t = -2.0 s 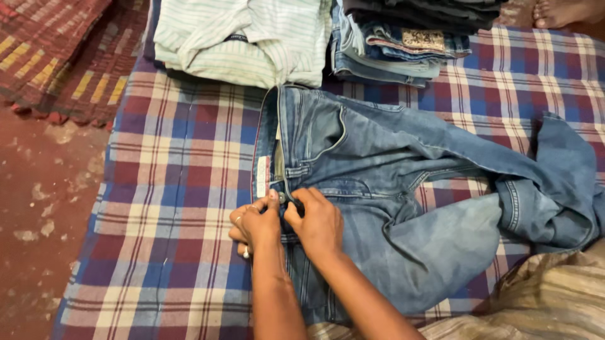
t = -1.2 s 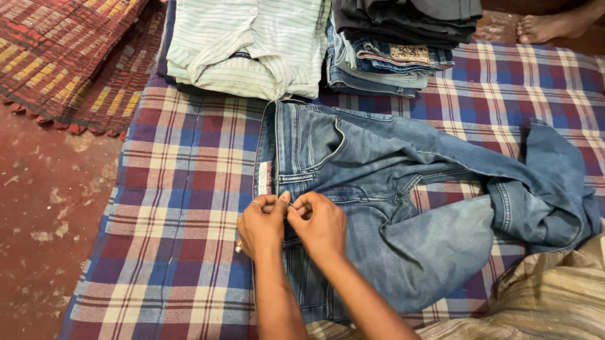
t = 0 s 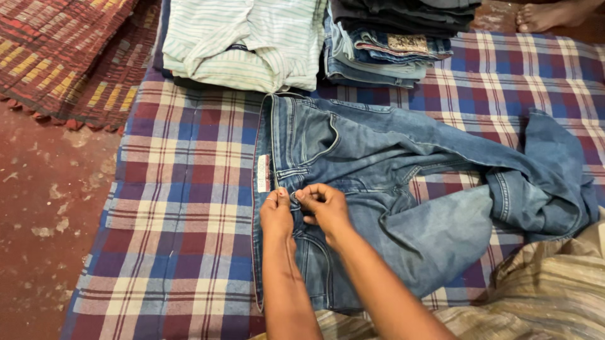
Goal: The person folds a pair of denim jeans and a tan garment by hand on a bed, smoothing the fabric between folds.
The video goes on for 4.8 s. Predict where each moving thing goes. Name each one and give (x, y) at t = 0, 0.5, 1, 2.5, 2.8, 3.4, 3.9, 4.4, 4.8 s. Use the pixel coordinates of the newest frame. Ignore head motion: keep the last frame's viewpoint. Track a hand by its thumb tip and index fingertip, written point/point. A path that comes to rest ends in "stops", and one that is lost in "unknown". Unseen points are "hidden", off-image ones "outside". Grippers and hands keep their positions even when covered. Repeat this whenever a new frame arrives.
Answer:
blue denim jeans: (399, 191) (401, 189) (400, 189) (303, 184) (307, 179) (301, 179) (317, 185) (312, 180) (305, 176)
left hand: (282, 189)/(291, 191) (285, 190)/(286, 201) (279, 189)/(282, 189) (168, 214)/(134, 195) (174, 184)/(144, 186) (158, 149)/(130, 121) (171, 158)/(144, 130) (183, 158)/(151, 140) (168, 152)/(146, 145)
right hand: (297, 193)/(300, 197) (297, 192)/(307, 193) (301, 192)/(302, 182) (183, 176)/(181, 139) (180, 175)/(176, 138) (177, 156)/(173, 127) (186, 175)/(187, 146) (206, 195)/(209, 162) (195, 168)/(201, 129)

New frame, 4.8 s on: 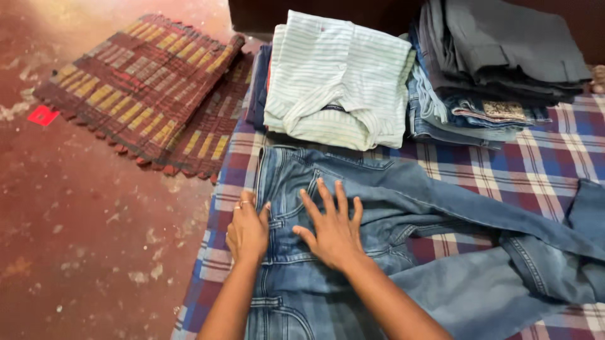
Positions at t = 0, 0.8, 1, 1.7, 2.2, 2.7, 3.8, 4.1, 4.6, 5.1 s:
blue denim jeans: (406, 247) (370, 243) (372, 238) (362, 245) (365, 242) (388, 244) (415, 247) (406, 244) (414, 248) (404, 248)
left hand: (270, 210)/(249, 202) (233, 254)/(193, 253) (235, 265)/(198, 273) (262, 260)/(248, 228) (335, 224)/(325, 189) (397, 239)/(383, 212) (407, 225)/(391, 208) (440, 229)/(430, 186) (451, 216)/(438, 218) (340, 192)/(337, 181)
right hand: (297, 230)/(304, 193) (273, 245)/(275, 208) (275, 261)/(276, 223) (286, 260)/(285, 222) (359, 241)/(362, 205) (426, 253)/(431, 217) (488, 243)/(506, 230) (553, 235)/(543, 200) (584, 244)/(567, 240) (473, 213)/(470, 202)

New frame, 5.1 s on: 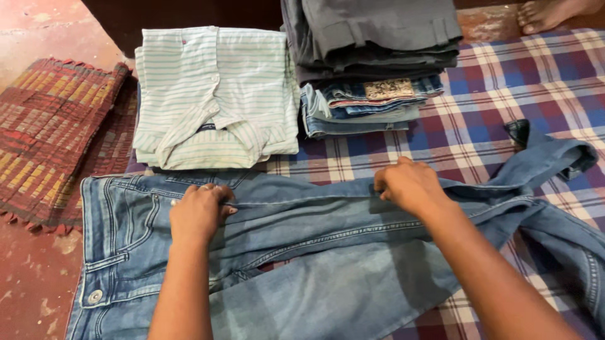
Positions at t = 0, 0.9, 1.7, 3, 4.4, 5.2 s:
blue denim jeans: (312, 255) (316, 253) (320, 248) (321, 251) (311, 255) (306, 265)
left hand: (234, 208)/(230, 196) (273, 193)/(242, 175) (322, 267)/(306, 240) (312, 270)/(302, 249) outside (206, 300)/(181, 279)
right hand: (382, 199)/(379, 187) (334, 204)/(338, 173) (388, 254)/(395, 228) (366, 262)/(367, 240) outside (256, 339)/(249, 295)

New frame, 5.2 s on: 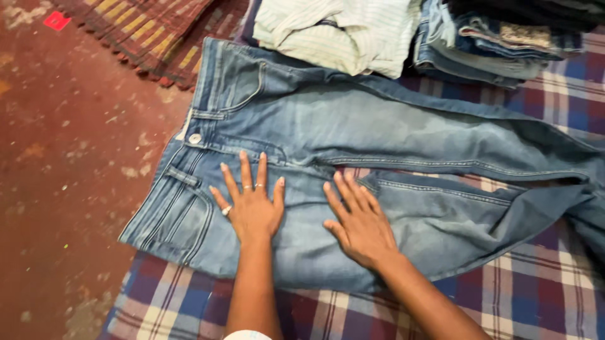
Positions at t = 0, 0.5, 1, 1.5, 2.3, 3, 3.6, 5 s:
left hand: (281, 178)/(264, 153) (357, 166)/(335, 136) (459, 203)/(453, 175) (477, 200)/(470, 171) (557, 243)/(567, 219) (554, 232)/(588, 208) (547, 216)/(541, 197) (520, 187)/(526, 157)
right hand: (324, 221)/(327, 183) (428, 228)/(422, 188) (578, 259)/(551, 212) (595, 263)/outside outside outside outside outside

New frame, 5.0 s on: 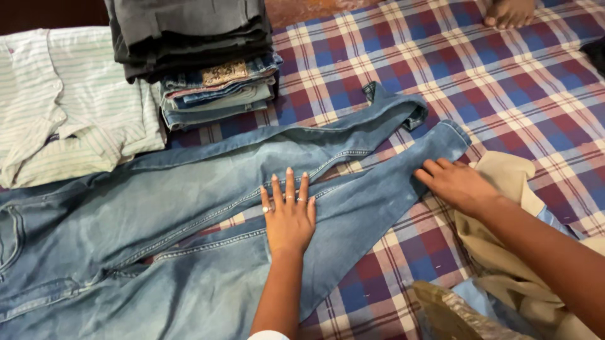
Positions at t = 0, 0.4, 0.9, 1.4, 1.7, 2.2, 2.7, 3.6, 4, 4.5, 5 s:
blue denim jeans: (208, 246) (212, 245) (212, 242) (214, 235) (210, 243) (212, 243) (214, 239) (208, 236) (208, 244) (212, 240) (210, 236)
left hand: (314, 198)/(303, 172) (315, 202)/(304, 175) (322, 206)/(308, 196) (344, 210)/(343, 187) (343, 204)/(335, 179) (334, 182)/(317, 150) (326, 182)/(321, 155) (328, 182)/(321, 161) (307, 159)/(294, 134) (312, 161)/(292, 134) (377, 188)/(362, 158)
right hand: (441, 186)/(421, 172) (444, 210)/(443, 212) (438, 191)/(429, 173) (402, 187)/(403, 153) (409, 179)/(406, 158) (387, 138)/(401, 141) (399, 118)/(418, 97) (422, 125)/(452, 95) (436, 127)/(452, 109) (377, 146)/(379, 121) (446, 157)/(460, 137)

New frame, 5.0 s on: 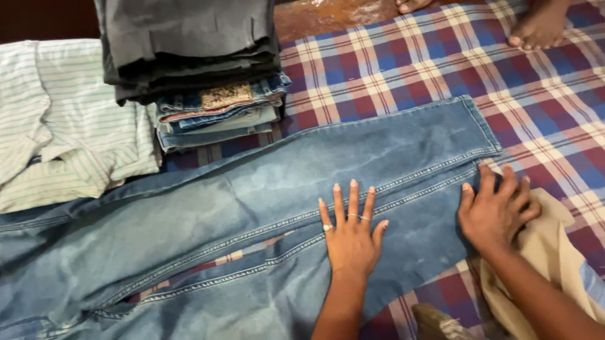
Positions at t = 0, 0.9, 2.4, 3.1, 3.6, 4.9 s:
blue denim jeans: (208, 264) (208, 263) (230, 267) (184, 276) (188, 277) (155, 300)
left hand: (390, 221)/(373, 187) (385, 231)/(377, 196) (209, 242)/(202, 225) outside/(29, 309) outside outside
right hand: (467, 186)/(483, 165) (441, 195)/(446, 164) (216, 239)/(211, 211) (112, 305)/(107, 263) outside/(66, 312) outside

